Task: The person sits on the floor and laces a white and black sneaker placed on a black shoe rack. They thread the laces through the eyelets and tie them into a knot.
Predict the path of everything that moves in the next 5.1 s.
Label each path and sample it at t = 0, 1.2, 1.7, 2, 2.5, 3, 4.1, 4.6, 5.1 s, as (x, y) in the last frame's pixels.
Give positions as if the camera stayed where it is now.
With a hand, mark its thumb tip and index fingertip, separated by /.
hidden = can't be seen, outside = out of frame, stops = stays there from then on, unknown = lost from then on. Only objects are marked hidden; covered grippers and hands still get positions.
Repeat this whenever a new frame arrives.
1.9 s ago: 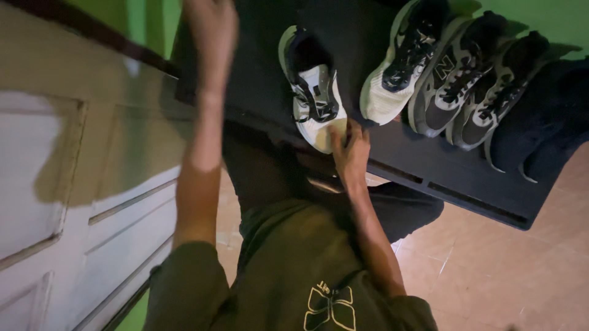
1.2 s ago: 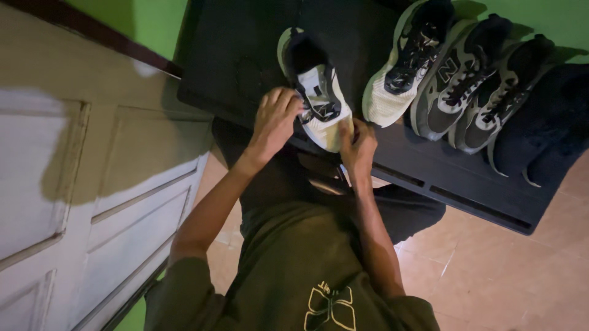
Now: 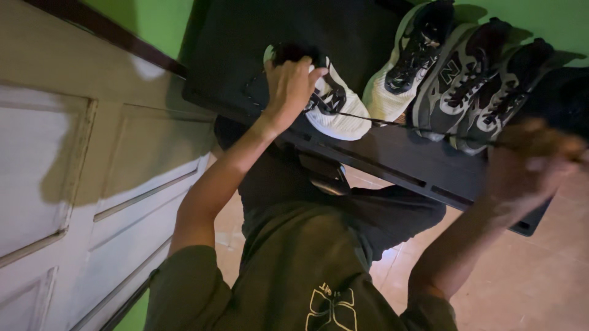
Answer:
white and black sneaker: (320, 95) (306, 94) (305, 95) (304, 96) (304, 96) (301, 91) stops
black shoelace: (368, 119) (328, 91) (326, 85) (322, 81) (319, 78) (318, 77) hidden (316, 103) (319, 98)
left hand: (325, 70)/(313, 75) (313, 69)/(310, 69) (313, 72)/(310, 72) (312, 69)/(307, 74) (312, 74)/(310, 73) (308, 55)/(306, 61) unknown
right hand: (518, 152)/(515, 150) (323, 95)/(321, 93) (322, 88)/(322, 86) (318, 86)/(320, 84) (312, 85)/(316, 82) (339, 64)/(338, 44) (333, 118)/(344, 105) (333, 100)/(323, 84) (327, 93)/(325, 87)

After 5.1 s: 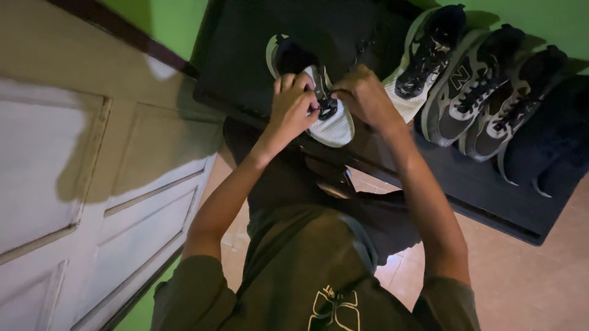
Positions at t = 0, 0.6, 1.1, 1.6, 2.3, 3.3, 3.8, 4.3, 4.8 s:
white and black sneaker: (312, 92) (313, 91) (312, 90) (312, 97) (319, 95) (320, 102) (318, 102) stops
black shoelace: (328, 101) (328, 98) (327, 98) (332, 104) (367, 106) (364, 111) (363, 114) (332, 112) (325, 116)
left hand: (317, 109)/(314, 106) (325, 94)/(320, 78) (325, 95)/(322, 89) (324, 95)/(317, 72) (317, 97)/(344, 78) (332, 90)/(332, 69) (325, 93)/(330, 74) stops
right hand: (336, 96)/(334, 90) (337, 87)/(339, 88) (334, 92)/(335, 91) (339, 91)/(341, 89) (546, 116)/(538, 131) unknown

